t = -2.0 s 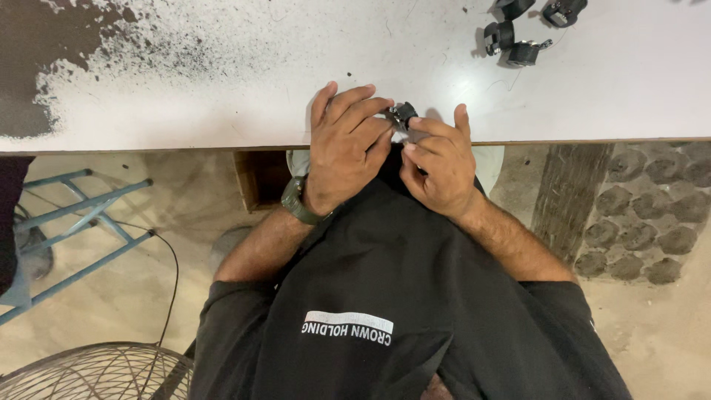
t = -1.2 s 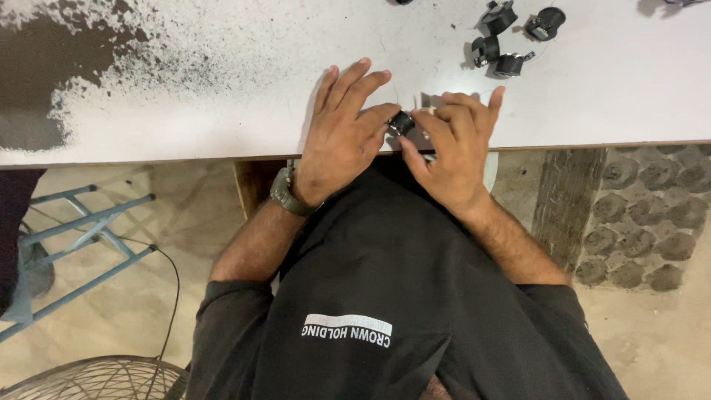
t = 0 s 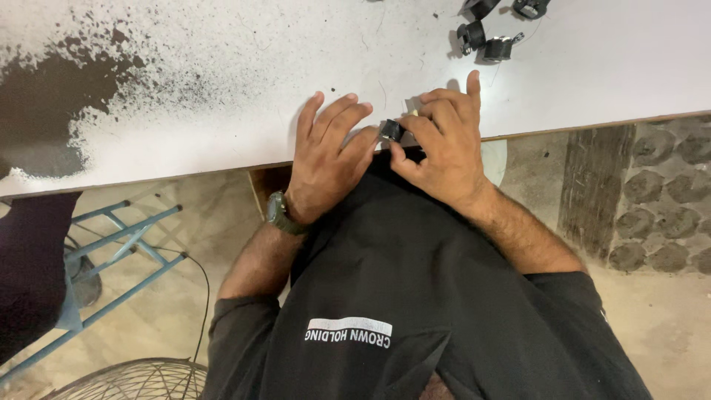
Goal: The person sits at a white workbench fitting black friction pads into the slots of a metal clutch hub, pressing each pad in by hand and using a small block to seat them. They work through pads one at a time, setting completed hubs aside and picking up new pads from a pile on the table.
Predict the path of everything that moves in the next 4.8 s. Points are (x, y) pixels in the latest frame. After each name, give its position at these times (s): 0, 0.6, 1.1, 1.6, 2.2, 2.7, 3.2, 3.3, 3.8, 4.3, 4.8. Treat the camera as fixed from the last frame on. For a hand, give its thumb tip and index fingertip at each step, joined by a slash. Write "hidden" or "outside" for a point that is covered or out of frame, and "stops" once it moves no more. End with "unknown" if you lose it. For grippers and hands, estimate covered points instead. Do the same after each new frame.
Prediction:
small black coil with metal tab: (391, 131) (387, 131) (386, 133) (397, 130) (396, 130) (483, 66) stops
small blade with taped grip: (414, 108) (409, 110) (408, 112) (413, 159) (423, 133) (433, 109) (417, 95) (417, 95) (409, 138) (408, 148) (407, 157)
left hand: (373, 141)/(374, 130) (371, 141)/(372, 140) (364, 138)/(361, 133) (382, 143)/(374, 138) (384, 143)/(376, 140) outside (400, 139)/(383, 96) (396, 143)/(380, 90) (381, 135)/(376, 129) (374, 135)/(371, 132) (377, 133)/(372, 133)
right hand: (394, 145)/(402, 123) (388, 145)/(398, 124) (390, 147)/(398, 125) (406, 153)/(407, 148) (407, 151)/(406, 151) (437, 133)/(425, 123) (393, 134)/(405, 103) (391, 134)/(405, 106) (410, 148)/(413, 140) (401, 145)/(401, 139) (400, 149)/(400, 143)

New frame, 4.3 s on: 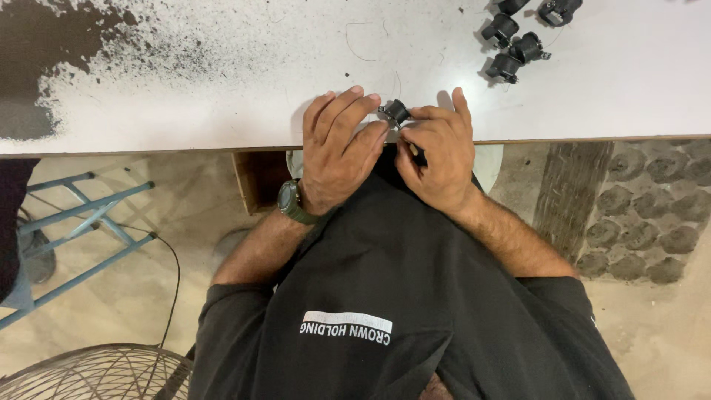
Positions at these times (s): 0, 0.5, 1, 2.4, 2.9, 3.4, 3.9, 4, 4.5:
small black coil with metal tab: (394, 112) (394, 116) (392, 116) (385, 123) (384, 126) (383, 125) (388, 127) (391, 126) (407, 120)
small blade with taped grip: (413, 143) (411, 152) hidden (409, 99) (408, 104) (407, 102) (413, 104) (415, 102) (422, 155)
left hand: (380, 127)/(379, 123) (384, 125)/(379, 124) (379, 127)/(378, 123) (367, 119)/(366, 120) (361, 127)/(361, 129) (369, 129)/(371, 131) (370, 131)/(367, 126) (371, 132)/(368, 127) (393, 134)/(387, 128)
right hand: (405, 139)/(407, 133) (404, 143)/(406, 138) (404, 140)/(401, 142) (386, 137)/(398, 112) (386, 140)/(399, 117) (385, 138)/(399, 115) (390, 140)/(401, 116) (393, 139)/(403, 116) (416, 149)/(420, 142)

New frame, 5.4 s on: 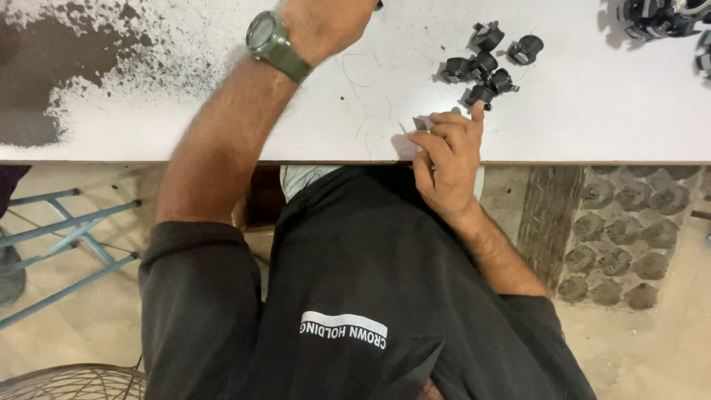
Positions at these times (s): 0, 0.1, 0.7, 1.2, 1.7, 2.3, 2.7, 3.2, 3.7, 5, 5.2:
small black coil with metal tab: (378, 4) (377, 17) (372, 131) (381, 138) (380, 137) (380, 138) (380, 139) (379, 137) (379, 138) (378, 133) (375, 138)
small blade with taped grip: (422, 124) (426, 127) (407, 121) (413, 114) (421, 137) (397, 170) (396, 173) (397, 171) (396, 173) hidden hidden
left hand: (359, 1)/(357, 3) (378, 24)/(387, 4) (364, 140)/(360, 126) (358, 146)/(374, 117) (374, 147)/(366, 141) (366, 151)/(365, 150) (375, 147)/(369, 147) (364, 154)/(364, 152) (367, 147)/(366, 144) (360, 135)/(360, 123) (355, 141)/(357, 134)
right hand: (424, 146)/(413, 137) (427, 146)/(417, 136) (391, 139)/(394, 134) (383, 159)/(399, 125) (408, 156)/(407, 145) (387, 162)/(390, 156) (386, 164)/(389, 158) (386, 162)/(389, 156) (386, 164)/(389, 157) (382, 153)/(398, 123) (376, 152)/(385, 127)

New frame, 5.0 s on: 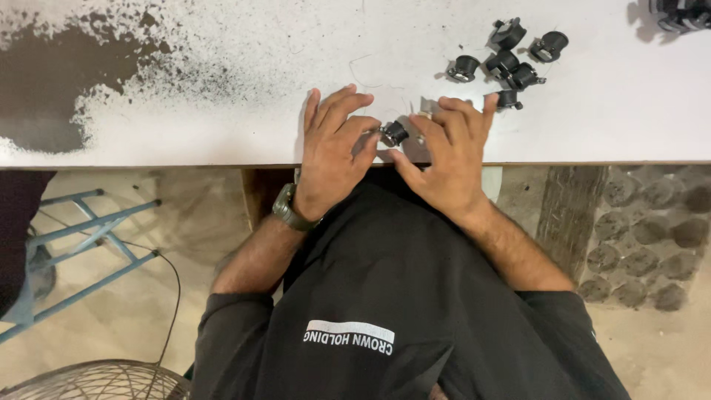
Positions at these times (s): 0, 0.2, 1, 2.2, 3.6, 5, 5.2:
small black coil with metal tab: (393, 133) (391, 139) (386, 144) (404, 146) hidden hidden hidden
small blade with taped grip: hidden hidden hidden hidden (580, 85) (435, 112) (433, 95)
left hand: (376, 136)/(376, 124) (371, 143)/(372, 136) (368, 148)/(370, 150) (387, 153)/(383, 151) unknown
right hand: (398, 154)/(415, 123) (392, 153)/(401, 128) (385, 156)/(398, 135) (406, 162)/(405, 162) (571, 95)/(575, 96) (434, 122)/(436, 117) (437, 106)/(435, 102)

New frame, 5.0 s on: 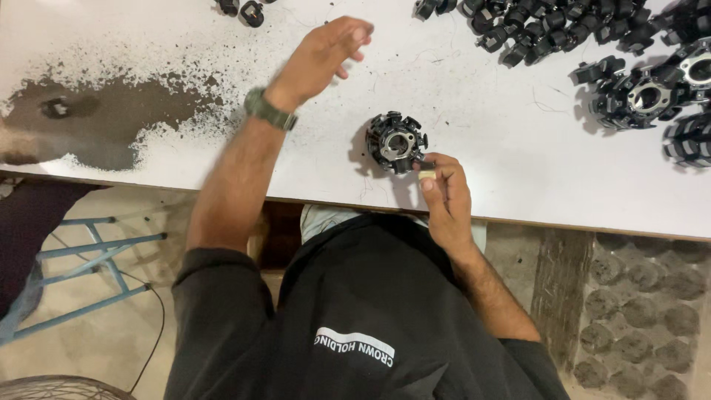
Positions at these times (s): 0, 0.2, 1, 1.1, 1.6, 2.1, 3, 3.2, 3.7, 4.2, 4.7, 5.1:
small blade with taped grip: (427, 171) (425, 158) (476, 163) (474, 163) (477, 172) (480, 170) (484, 173) (464, 240) (415, 233) (403, 242) (429, 235) (424, 239)
round black hub with metal centre: (396, 142) (396, 142) (355, 122) stops
right hand: (425, 179)/(427, 176) (428, 166)/(427, 164) (474, 171)/(474, 168) (472, 173)/(473, 169) (473, 181)/(477, 177) (477, 177)/(480, 174) (483, 184)/(490, 180) (460, 238)/(458, 230) (415, 237)/(419, 233) (404, 242)/(405, 241) (425, 234)/(428, 232) (422, 241)/(425, 239)

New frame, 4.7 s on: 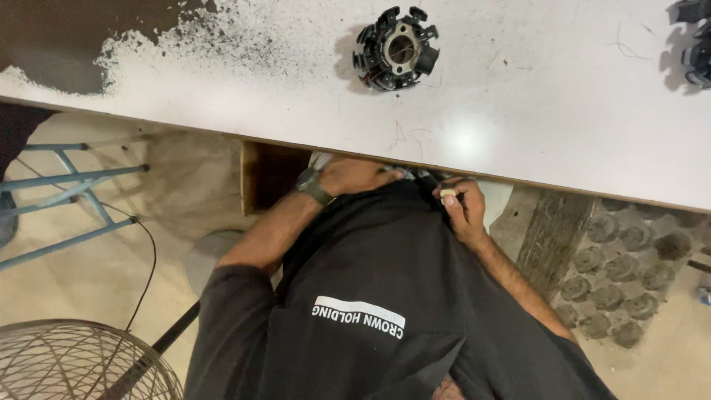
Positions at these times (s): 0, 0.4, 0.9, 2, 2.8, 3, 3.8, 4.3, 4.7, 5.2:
small blade with taped grip: (448, 191) (442, 195) (481, 146) (484, 141) (474, 137) (465, 145) (463, 149) (464, 150) (468, 148) (476, 150)
left hand: (391, 170)/(388, 153) (308, 166)/(310, 162) (406, 142)/(427, 62) (454, 149)/(470, 122) (443, 142)/(454, 121) (444, 135)/(444, 116) (444, 131)/(445, 121) (435, 131)/(434, 124) (438, 131)/(437, 125) (429, 122)/(425, 109)
right hand: (444, 189)/(447, 188) (440, 197)/(443, 195) (472, 158)/(475, 156) (481, 152)/(503, 141) (466, 137)/(482, 127) (457, 145)/(474, 138) (455, 145)/(469, 135) (453, 145)/(465, 136) (458, 142)/(469, 135) (468, 140)/(478, 134)

